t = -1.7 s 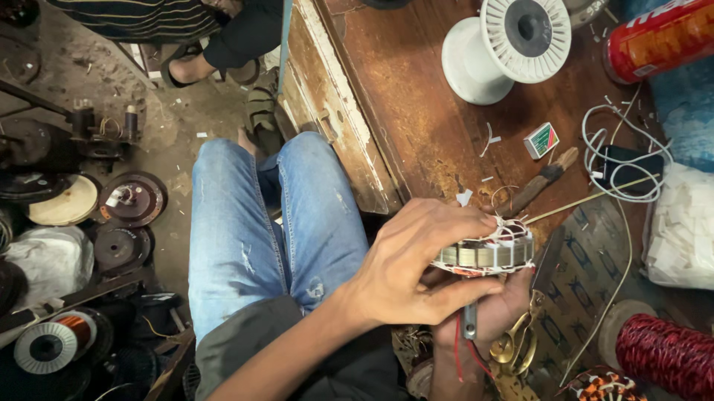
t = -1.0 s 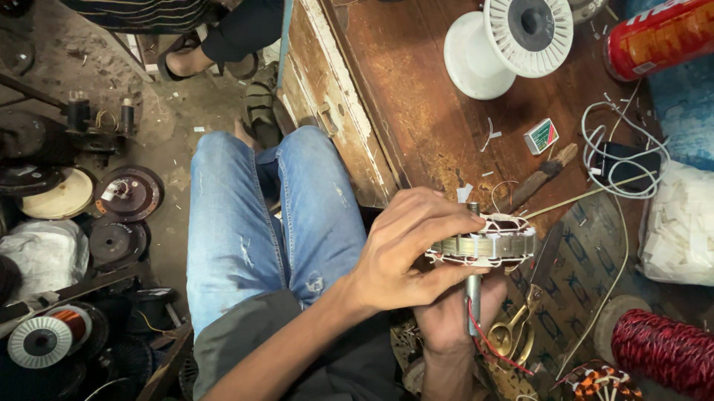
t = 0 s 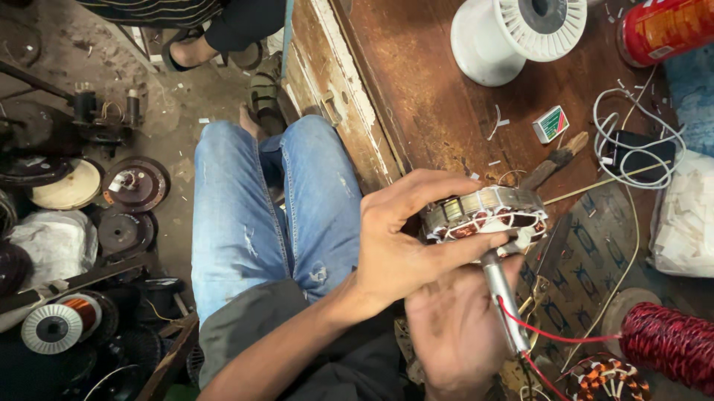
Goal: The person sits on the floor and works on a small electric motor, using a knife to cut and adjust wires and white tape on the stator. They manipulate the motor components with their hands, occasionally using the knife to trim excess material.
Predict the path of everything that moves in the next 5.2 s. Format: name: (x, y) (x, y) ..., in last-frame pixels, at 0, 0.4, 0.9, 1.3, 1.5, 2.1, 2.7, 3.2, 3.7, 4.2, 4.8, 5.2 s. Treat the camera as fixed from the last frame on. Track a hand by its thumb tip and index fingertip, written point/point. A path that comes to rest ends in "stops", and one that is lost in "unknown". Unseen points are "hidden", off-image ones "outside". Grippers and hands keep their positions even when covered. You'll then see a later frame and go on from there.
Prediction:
motor stator with shaft and red wires: (483, 216) (476, 213) (478, 206) (473, 213) (474, 213) (471, 215) (466, 216) (468, 218) (467, 215) (470, 220) (465, 224) (465, 245)
left hand: (493, 239)/(472, 188) (494, 220)/(471, 162) (492, 230)/(493, 170) (479, 229)/(486, 200) (479, 229)/(486, 202) (481, 229)/(488, 198) (469, 231)/(482, 194) (472, 233)/(486, 196) (469, 232)/(484, 195) (468, 237)/(492, 197) (465, 241)/(508, 192) (459, 257)/(511, 217)
right hand: (521, 257)/(482, 215) (507, 271)/(452, 225) (505, 253)/(499, 221) (495, 227)/(507, 210) (493, 227)/(507, 215) (491, 225)/(500, 228) (486, 224)/(496, 226) (488, 229)/(497, 230) (489, 225)/(498, 228) (510, 237)/(515, 229) (494, 245)/(501, 216) (490, 245)/(494, 231)

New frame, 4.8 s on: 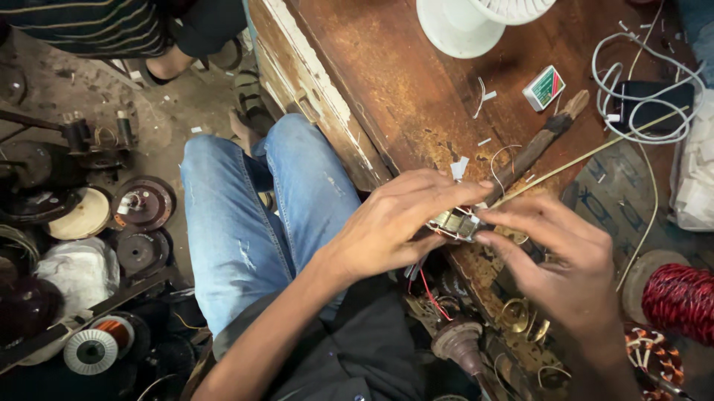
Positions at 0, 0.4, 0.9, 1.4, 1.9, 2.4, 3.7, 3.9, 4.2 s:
motor stator with shaft and red wires: (446, 221) (455, 237) (463, 195) (466, 196) (471, 197) (470, 201) (469, 211) (472, 205) (476, 202)
left hand: (449, 237)/(483, 185) (445, 254)/(489, 213) (467, 219)/(482, 163) (472, 219)/(486, 166) (473, 218)/(485, 178) (471, 224)/(490, 172) (466, 231)/(493, 191) (466, 223)/(489, 189) (472, 219)/(492, 182)
right hand: (482, 238)/(485, 207) (489, 231)/(491, 216) (494, 220)/(509, 195) (495, 211)/(509, 195) (499, 211)/(510, 200) (493, 209)/(505, 206) (512, 235)/(521, 222) (558, 248)/(582, 233) (548, 268)/(580, 247)

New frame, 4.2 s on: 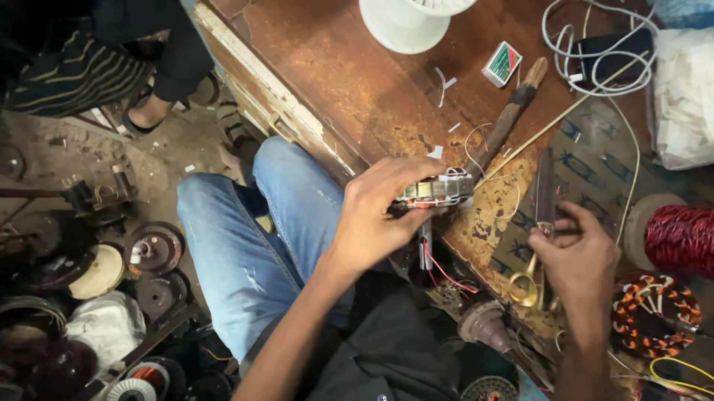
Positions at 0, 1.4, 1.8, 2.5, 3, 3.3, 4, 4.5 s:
large scissors with brass handles: (544, 229) (501, 268) (496, 264) (497, 261) (498, 260) (498, 260) (504, 256) (512, 260)
left hand: (432, 207)/(437, 169) (447, 208)/(442, 166) stops
right hand: (537, 237)/(566, 210) (479, 268)/(475, 262) (474, 269)/(472, 265) (471, 266)/(470, 263) (476, 266)/(475, 263) (475, 266)/(475, 265) (473, 263)/(481, 268) (473, 259)/(482, 258)

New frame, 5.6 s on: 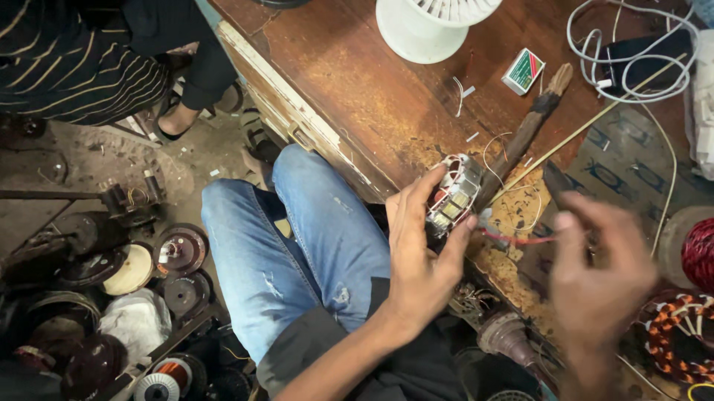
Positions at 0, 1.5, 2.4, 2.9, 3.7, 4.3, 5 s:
motor stator with shaft and red wires: (452, 197) (432, 178) (434, 174) (436, 170) (431, 166) stops
large scissors with brass handles: (580, 228) hidden hidden (582, 250) stops
small white insulation paper strip: hidden (453, 168) (455, 164) (456, 161) (455, 157) (450, 162) (474, 171)
left hand: (471, 221)/(439, 169) (443, 189)/(437, 145) (431, 190)/(429, 142) (431, 189)/(429, 140) (429, 188)/(421, 140) stops
right hand: (558, 217)/(565, 197) (471, 180)/(473, 167) (468, 172)/(478, 165) (472, 166)/(480, 160) (472, 157)/(477, 151) (466, 160)/(470, 150) (491, 171)/(497, 165)

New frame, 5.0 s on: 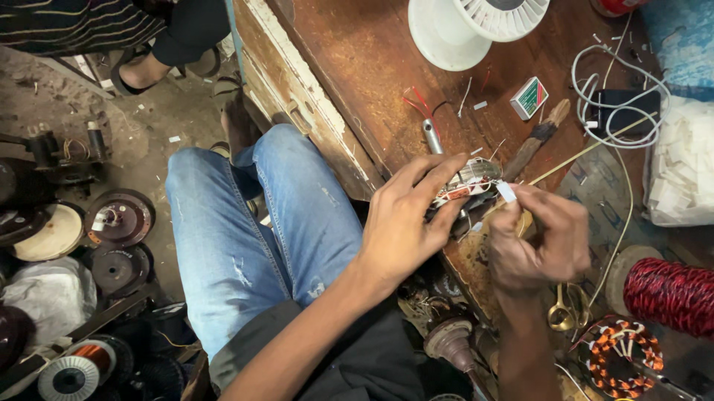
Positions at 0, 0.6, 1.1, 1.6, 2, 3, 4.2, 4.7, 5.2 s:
motor stator with shaft and red wires: (465, 184) (471, 198) (493, 212) (481, 204) (475, 212) (475, 209) (471, 212) (468, 210) (463, 206)
small white insulation paper strip: (505, 192) (513, 211) (543, 225) (504, 227) (499, 230) (490, 228) (485, 227) (491, 217) (485, 214)
left hand: (459, 202)/(460, 156) (475, 273)/(491, 227) (485, 238)/(502, 191) (492, 239)/(499, 181) (480, 234)/(495, 196) (479, 235)/(489, 194) (469, 243)/(480, 194) (476, 237)/(484, 192) (474, 230)/(480, 192)
right hand: (516, 194)/(526, 190) (517, 219)/(526, 218) (548, 224)/(566, 237) (505, 236)/(515, 230) (500, 239)/(509, 233) (489, 244)/(494, 235) (486, 249)/(487, 230) (497, 238)/(500, 215) (487, 231)/(491, 213)

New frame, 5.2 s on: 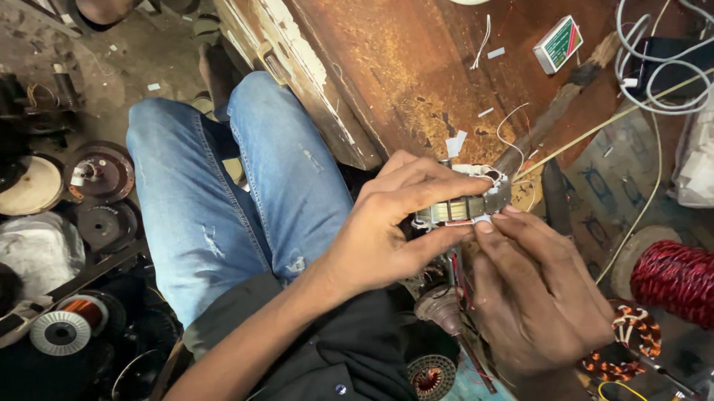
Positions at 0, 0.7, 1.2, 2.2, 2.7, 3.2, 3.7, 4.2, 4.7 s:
motor stator with shaft and red wires: (457, 204) (456, 206) (460, 204) (460, 204) (464, 203) (463, 225) (461, 205) (471, 200) (471, 201)
small white insulation paper strip: (482, 219) (482, 217) (487, 218) (489, 216) (493, 215) (488, 228) (495, 206) hidden hidden
left hand: (469, 234)/(479, 190) (467, 236)/(485, 181) (475, 237)/(488, 179) (469, 240)/(488, 178) (472, 241)/(490, 179) (476, 247)/(493, 200) (471, 240)/(477, 189) (479, 231)/(484, 183) (462, 202)/(478, 179)
right hand: (484, 237)/(491, 218) (479, 233)/(486, 214) (496, 245)/(493, 217) (500, 234)/(497, 215) (506, 240)/(502, 216) (506, 240)/(508, 225) (492, 191)/(493, 180) (501, 189)/(500, 174) (477, 192)/(474, 186)

